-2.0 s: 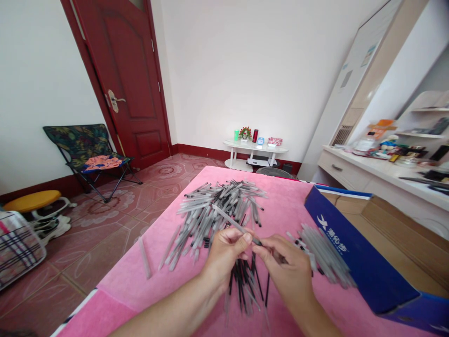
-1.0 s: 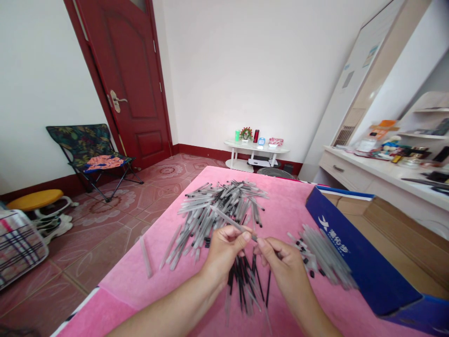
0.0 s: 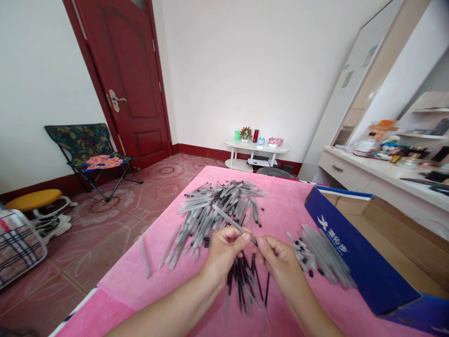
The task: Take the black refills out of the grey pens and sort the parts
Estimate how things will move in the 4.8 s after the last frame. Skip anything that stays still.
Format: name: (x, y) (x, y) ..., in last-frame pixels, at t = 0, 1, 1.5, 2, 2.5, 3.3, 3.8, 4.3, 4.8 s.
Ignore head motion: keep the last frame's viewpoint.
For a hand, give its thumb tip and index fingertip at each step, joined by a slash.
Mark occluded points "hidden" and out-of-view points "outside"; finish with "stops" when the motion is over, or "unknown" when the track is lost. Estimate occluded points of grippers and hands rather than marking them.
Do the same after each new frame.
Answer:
translucent grey pen: (235, 225) (235, 224) (237, 216) (187, 185) (227, 204) (319, 249) hidden hidden hidden
left hand: (252, 234)/(252, 237) (251, 233)/(250, 240) (253, 233)/(247, 240) (205, 191)/(207, 197) (237, 218)/(231, 228) (264, 268)/(255, 277) (262, 265)/(255, 275) (223, 217)/(217, 224) (132, 261)/(150, 259)
right hand: (258, 239)/(259, 257) (253, 244)/(258, 248) (257, 240)/(253, 253) (248, 265)/(254, 276) (247, 251)/(256, 270) (316, 233)/(323, 242) (312, 234)/(314, 240) (292, 238)/(286, 235) (278, 235)/(272, 233)

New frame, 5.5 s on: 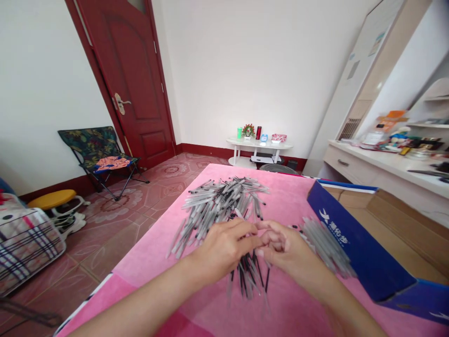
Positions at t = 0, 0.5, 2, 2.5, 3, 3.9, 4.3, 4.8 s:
grey pen barrel: (254, 236) (323, 239) hidden hidden hidden hidden hidden hidden
translucent grey pen: hidden hidden hidden hidden (184, 239) (240, 229) (255, 218) (250, 205)
left hand: (250, 244)/(263, 241) (181, 231)/(178, 223) (208, 212)/(207, 211) (200, 210)/(200, 208) (188, 233)/(185, 228) (224, 224)/(237, 231) (241, 207)/(253, 206) (259, 213)/(265, 212)
right hand: (259, 247)/(254, 231) (322, 231)/(321, 225) (320, 228)/(324, 231) (316, 229)/(322, 239) (335, 235)/(333, 241) (325, 227)/(327, 220) (269, 229)/(275, 245) (263, 224)/(264, 245)

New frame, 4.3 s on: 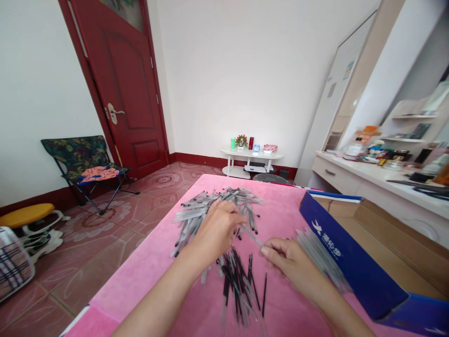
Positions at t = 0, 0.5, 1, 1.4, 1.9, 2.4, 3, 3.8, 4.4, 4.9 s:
translucent grey pen: (249, 233) (244, 220) (240, 221) (253, 239) (243, 223) (246, 230) (243, 227) (214, 206) (239, 224) (255, 235)
left hand: (234, 223)/(246, 220) (252, 228)/(258, 227) (251, 229)/(253, 231) (251, 253)/(250, 261) (237, 217)/(238, 215) (253, 233)/(256, 234) (255, 231)/(257, 232) (225, 208)/(226, 211) (243, 223)/(250, 228) (250, 243)/(250, 249)
right hand: (263, 246)/(270, 262) (257, 240)/(258, 263) (255, 245)/(258, 265) (280, 228)/(270, 232) (267, 237)/(266, 243) (259, 248)/(249, 259) (263, 251)/(260, 248) (253, 256)/(261, 273) (290, 226)/(272, 231) (287, 225)/(271, 238)

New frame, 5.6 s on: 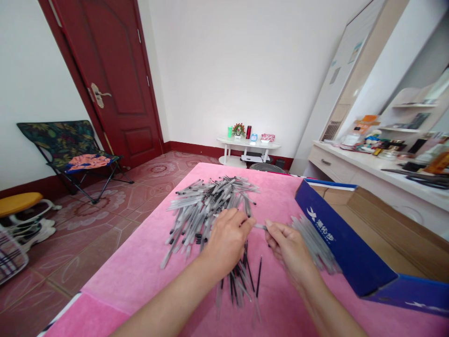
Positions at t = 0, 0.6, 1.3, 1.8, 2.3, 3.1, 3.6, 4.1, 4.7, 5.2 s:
translucent grey pen: (249, 224) (236, 224) (236, 226) (235, 225) (235, 228) (230, 228) (235, 229) (242, 234) (311, 235) hidden
small black pen end cap: (263, 219) (256, 227) (258, 230) (255, 228) (256, 232) (269, 224) hidden hidden hidden hidden
translucent grey pen: hidden hidden hidden hidden hidden hidden hidden hidden (220, 205) (250, 222)
left hand: (244, 229)/(255, 223) (234, 228)/(241, 236) (235, 229)/(240, 237) (234, 229)/(240, 236) (233, 232)/(240, 238) (234, 228)/(233, 238) (239, 233)/(244, 235) (248, 239)/(255, 240) (222, 211)/(226, 207) (254, 218)/(259, 217)
right hand: (267, 221)/(270, 240) (259, 231)/(260, 229) (259, 229)/(263, 237) (259, 229)/(260, 235) (258, 230)/(259, 240) (274, 229)/(272, 234) (285, 230)/(281, 230) (257, 243)/(257, 244) (310, 231)/(310, 226) (255, 238)/(250, 237)

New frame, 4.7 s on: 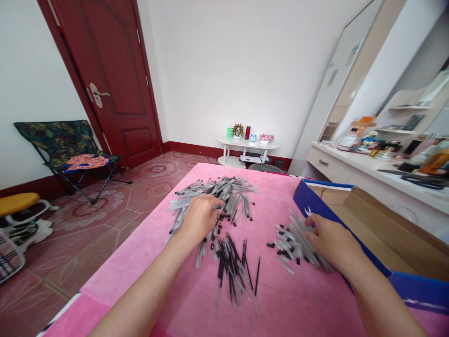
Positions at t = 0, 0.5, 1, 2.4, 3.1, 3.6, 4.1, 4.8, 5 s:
translucent grey pen: (219, 205) (249, 221) (191, 173) (316, 240) hidden hidden hidden hidden hidden
translucent grey pen: hidden hidden hidden hidden (194, 216) (229, 234) (238, 224) (235, 226) (234, 226)
left hand: (221, 211)/(225, 207) (252, 218)/(257, 216) (199, 177)/(200, 173) (210, 200)/(209, 203) (200, 215)/(199, 210) (243, 221)/(246, 220) (250, 229)/(255, 228) (244, 228)/(244, 234) (242, 228)/(244, 234)
right hand: (307, 231)/(307, 226) (253, 237)/(249, 236) (246, 245)/(244, 249) (316, 235)/(322, 240) (283, 234)/(289, 241) (250, 241)/(248, 240) (261, 225)/(264, 244) (259, 226)/(259, 244) (255, 233)/(257, 232)

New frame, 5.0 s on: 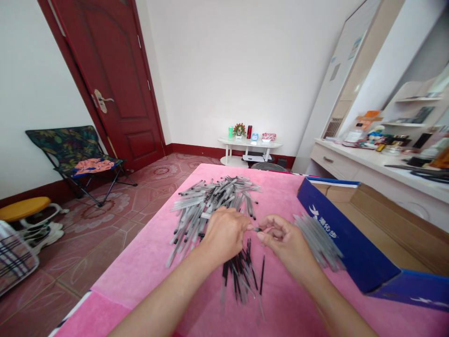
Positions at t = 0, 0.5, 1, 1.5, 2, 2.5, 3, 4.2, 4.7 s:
translucent grey pen: (237, 226) (236, 226) (236, 226) (236, 226) (229, 216) (235, 215) (236, 227) (243, 218) (224, 204)
left hand: (246, 227)/(247, 233) (245, 228)/(247, 234) (247, 228)/(246, 234) (246, 227)/(246, 234) (236, 212)/(236, 220) (242, 210)/(242, 227) (238, 206)/(240, 201) (245, 212)/(242, 212) (226, 201)/(226, 202)
right hand: (258, 232)/(260, 231) (258, 230)/(259, 240) (257, 233)/(260, 231) (256, 233)/(257, 229) (271, 231)/(271, 233) (294, 207)/(266, 220) (272, 218)/(253, 231) (254, 239)/(258, 254) (286, 228)/(287, 230)

